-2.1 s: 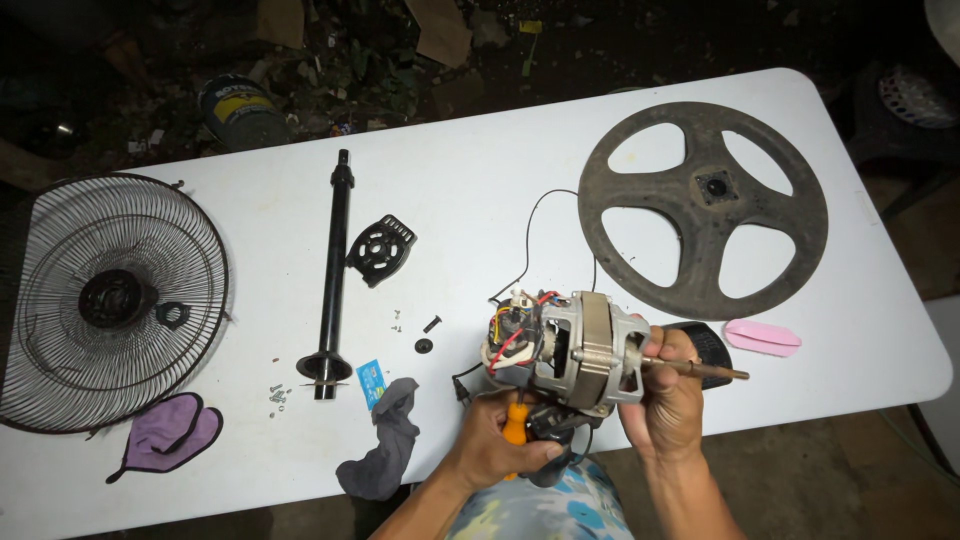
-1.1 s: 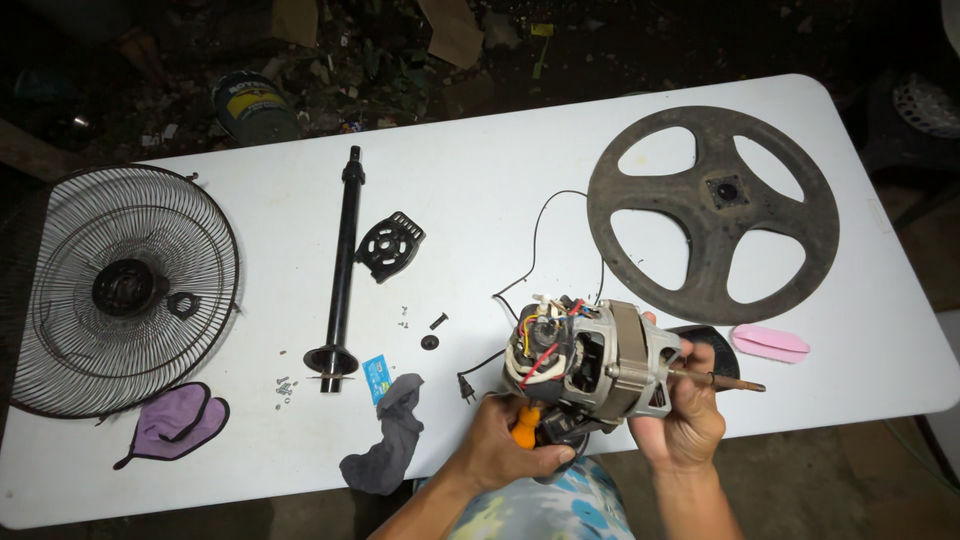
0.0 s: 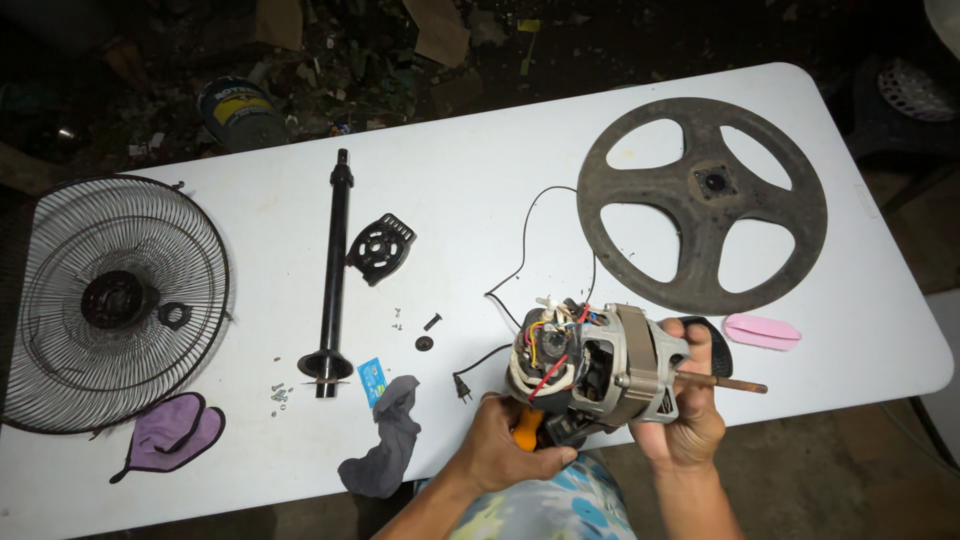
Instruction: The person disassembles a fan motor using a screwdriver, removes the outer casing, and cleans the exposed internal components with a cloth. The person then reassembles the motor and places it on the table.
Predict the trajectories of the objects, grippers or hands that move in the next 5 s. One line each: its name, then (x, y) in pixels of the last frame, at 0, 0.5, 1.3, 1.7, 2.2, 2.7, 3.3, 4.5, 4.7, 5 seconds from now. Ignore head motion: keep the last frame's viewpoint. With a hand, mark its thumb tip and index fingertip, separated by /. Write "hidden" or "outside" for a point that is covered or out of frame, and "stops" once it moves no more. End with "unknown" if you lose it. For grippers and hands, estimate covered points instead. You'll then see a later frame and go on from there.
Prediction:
metal fan motor with shaft and wires: (609, 368) (612, 371) (607, 366) (601, 360) (592, 356) (592, 357) (587, 359) (557, 355) (548, 349) (549, 350)
orange-handled screwdriver: (530, 423) (528, 425) (525, 422) (522, 421) (522, 419) (523, 424) (523, 430) (500, 488) stops
left hand: (568, 457)/(570, 412) (566, 460)/(570, 419) (561, 456)/(563, 415) (559, 454)/(560, 411) (560, 453)/(561, 404) (558, 461)/(568, 415) (554, 467)/(569, 431) (519, 467)/(574, 433) stops
right hand: (703, 401)/(691, 342) (714, 412)/(682, 369) (699, 408)/(668, 368) (705, 373)/(718, 367) (686, 382)/(717, 354) (686, 395)/(716, 317) (693, 420)/(704, 368) (624, 418)/(648, 397) (618, 392)/(643, 360) (615, 415)/(687, 347)

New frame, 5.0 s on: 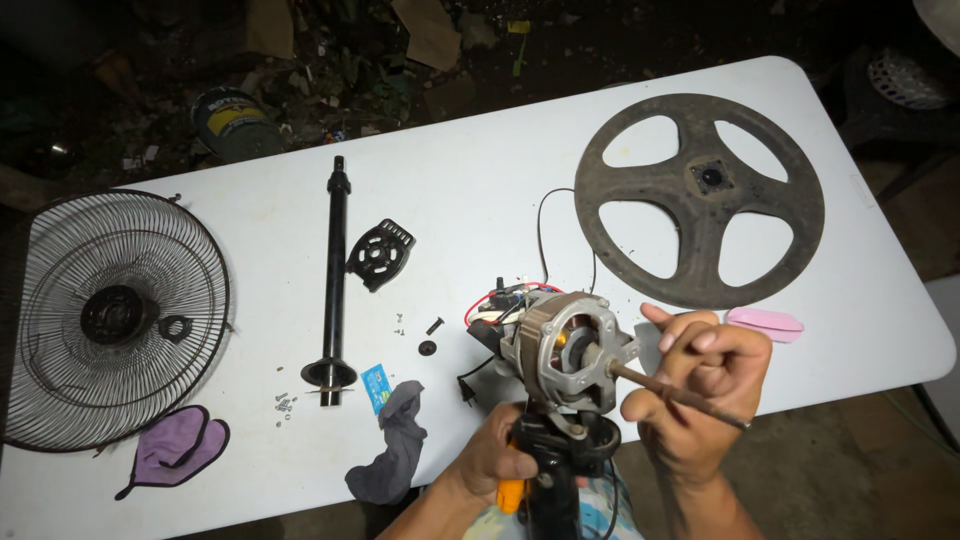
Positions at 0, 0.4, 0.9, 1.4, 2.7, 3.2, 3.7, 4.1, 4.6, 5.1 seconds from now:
metal fan motor with shaft and wires: (555, 351) (566, 344) (613, 348) (664, 342) (691, 347) (645, 368) (649, 387) (669, 402) (705, 435) (829, 404)
orange-handled screwdriver: (511, 486) (509, 419) (538, 416) (484, 406) (596, 442) (546, 439) (491, 435) (444, 433) (473, 378) (446, 362)
left hand: (528, 468)/(582, 430) (547, 450)/(556, 410) (578, 450)/(568, 414) (507, 424)/(497, 396) (631, 500)/(625, 426) (609, 464)/(607, 419) (546, 414)/(551, 363) (479, 413)/(469, 412) (473, 394)/(467, 374) (454, 387)/(446, 371)
right hand: (625, 414)/(694, 343) (582, 423)/(574, 352) (625, 404)/(610, 344) (731, 374)/(644, 308) (739, 369)/(654, 295) (655, 433)/(608, 345) (582, 422)/(575, 334) (617, 434)/(631, 349) (634, 442)/(668, 369) (679, 401)/(712, 339)

